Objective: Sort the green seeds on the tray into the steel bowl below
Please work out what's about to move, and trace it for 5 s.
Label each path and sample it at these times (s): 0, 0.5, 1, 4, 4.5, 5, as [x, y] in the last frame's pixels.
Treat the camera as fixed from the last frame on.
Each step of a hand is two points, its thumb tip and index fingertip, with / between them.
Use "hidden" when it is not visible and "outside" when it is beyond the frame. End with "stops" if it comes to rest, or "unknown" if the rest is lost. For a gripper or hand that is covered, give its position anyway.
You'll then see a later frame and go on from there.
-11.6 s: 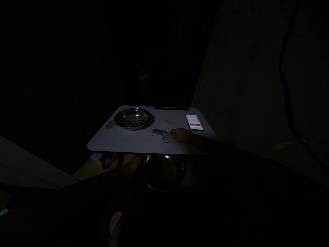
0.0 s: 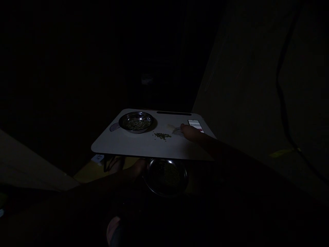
clear plastic scraper: [177, 131] [179, 132] [172, 128] [172, 136] [170, 136] [170, 139]
right hand: [182, 131]/[182, 129] [184, 132]/[184, 131] [176, 128]/[176, 126] [175, 135]/[176, 134] [173, 136]/[173, 134] [174, 137]/[173, 136]

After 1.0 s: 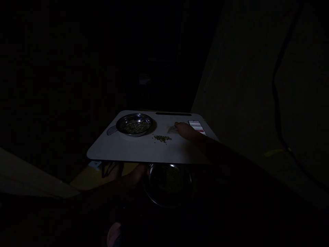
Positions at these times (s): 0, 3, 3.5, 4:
clear plastic scraper: [172, 130] [172, 138] [170, 138] [170, 141]
right hand: [176, 129]/[176, 128] [176, 137]/[176, 135] [173, 137]/[173, 136] [174, 139]/[173, 138]

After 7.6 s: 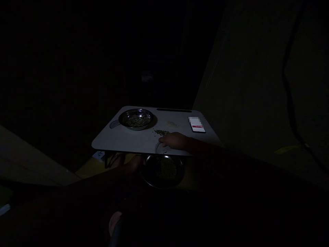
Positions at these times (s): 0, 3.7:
clear plastic scraper: [161, 148] [172, 140]
right hand: [164, 146]/[163, 144] [174, 139]/[177, 140]

